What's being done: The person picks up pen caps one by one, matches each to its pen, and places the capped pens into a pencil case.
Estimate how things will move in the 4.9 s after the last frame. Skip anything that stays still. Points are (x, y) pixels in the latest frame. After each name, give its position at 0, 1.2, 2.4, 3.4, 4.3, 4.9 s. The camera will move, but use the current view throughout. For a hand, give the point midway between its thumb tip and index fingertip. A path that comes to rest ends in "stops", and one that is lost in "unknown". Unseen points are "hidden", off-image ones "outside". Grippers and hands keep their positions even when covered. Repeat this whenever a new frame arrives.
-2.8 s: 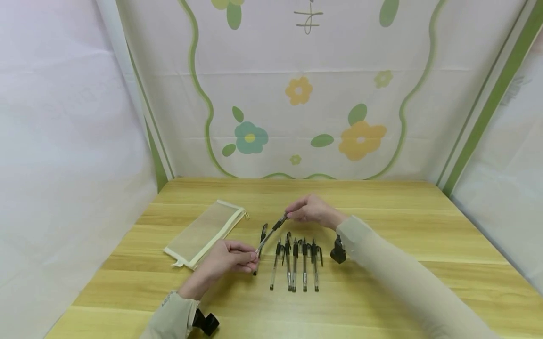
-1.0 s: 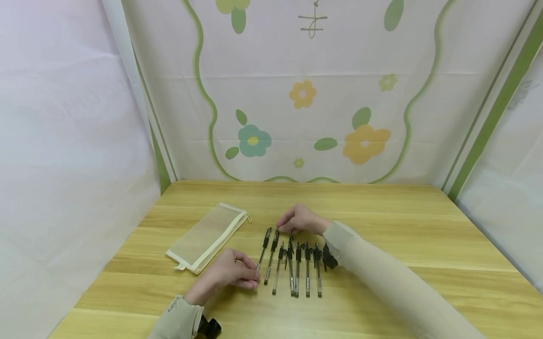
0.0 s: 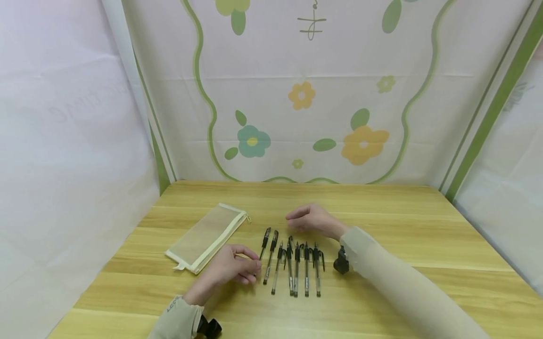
black gel pen: (277, 268) (277, 268) (281, 266) (272, 261) (260, 245) (260, 231)
left hand: (260, 265) (276, 266) (282, 265) (270, 273) (257, 251) (257, 243)
right hand: (288, 223) (308, 227) (314, 240) (315, 240) (307, 238) (285, 245)

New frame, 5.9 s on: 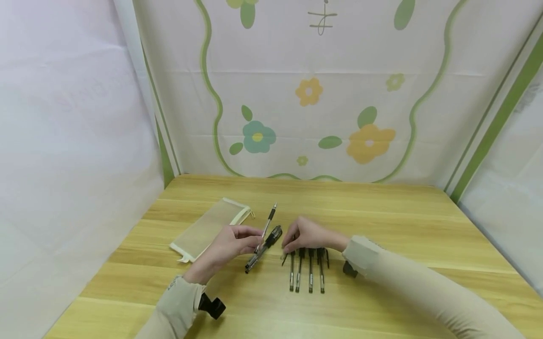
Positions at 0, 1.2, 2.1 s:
clear pen cap with black clip: (285, 256) (282, 244) (305, 225)
right hand: (283, 253) (285, 246) (313, 224)

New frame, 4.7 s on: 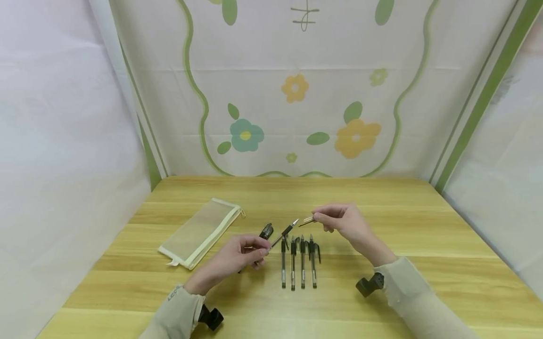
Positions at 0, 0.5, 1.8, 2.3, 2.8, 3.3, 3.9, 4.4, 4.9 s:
black gel pen: (279, 239) (281, 242) (284, 231) (285, 235) (288, 229) (287, 223) (276, 235) (274, 239) (269, 243)
clear pen cap with black clip: (306, 221) (303, 226) (301, 225) (302, 229) (303, 222) (304, 215) (286, 220) (283, 225) (278, 228)
left hand: (268, 253) (268, 256) (264, 240) (267, 243) (270, 242) (267, 239) (264, 259) (260, 261) (259, 266)
right hand: (314, 217) (311, 219) (310, 225) (311, 228) (311, 218) (312, 210) (290, 214) (288, 221) (282, 224)

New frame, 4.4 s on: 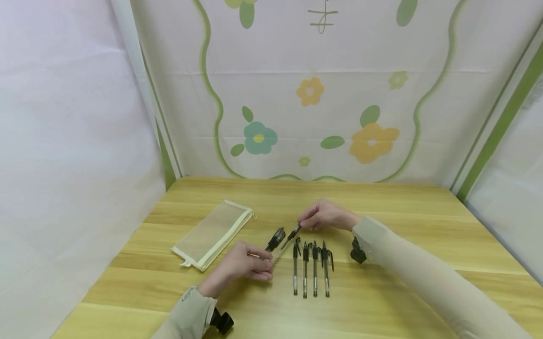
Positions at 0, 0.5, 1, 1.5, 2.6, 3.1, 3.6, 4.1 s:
left hand: (272, 266) (271, 271) (270, 269) (276, 263) (289, 258) (295, 264) (296, 267) (290, 272)
right hand: (301, 226) (294, 229) (295, 228) (302, 222) (334, 230) stops

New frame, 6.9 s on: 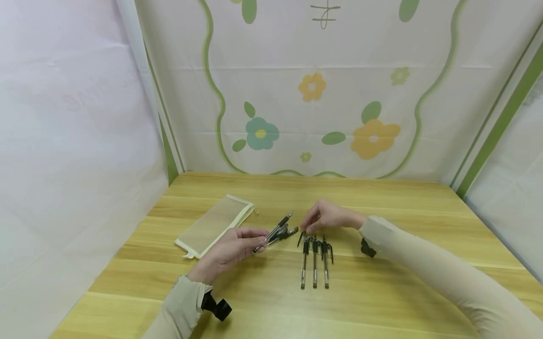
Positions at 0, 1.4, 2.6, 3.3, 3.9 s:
black gel pen: (273, 233) (273, 233) (282, 238) (283, 244) (286, 243)
clear pen cap with black clip: (301, 237) (303, 225) (320, 225) (313, 230) (310, 234)
left hand: (265, 241) (265, 242) (272, 245) stops
right hand: (305, 232) (310, 227) (329, 230) (323, 234) (318, 232)

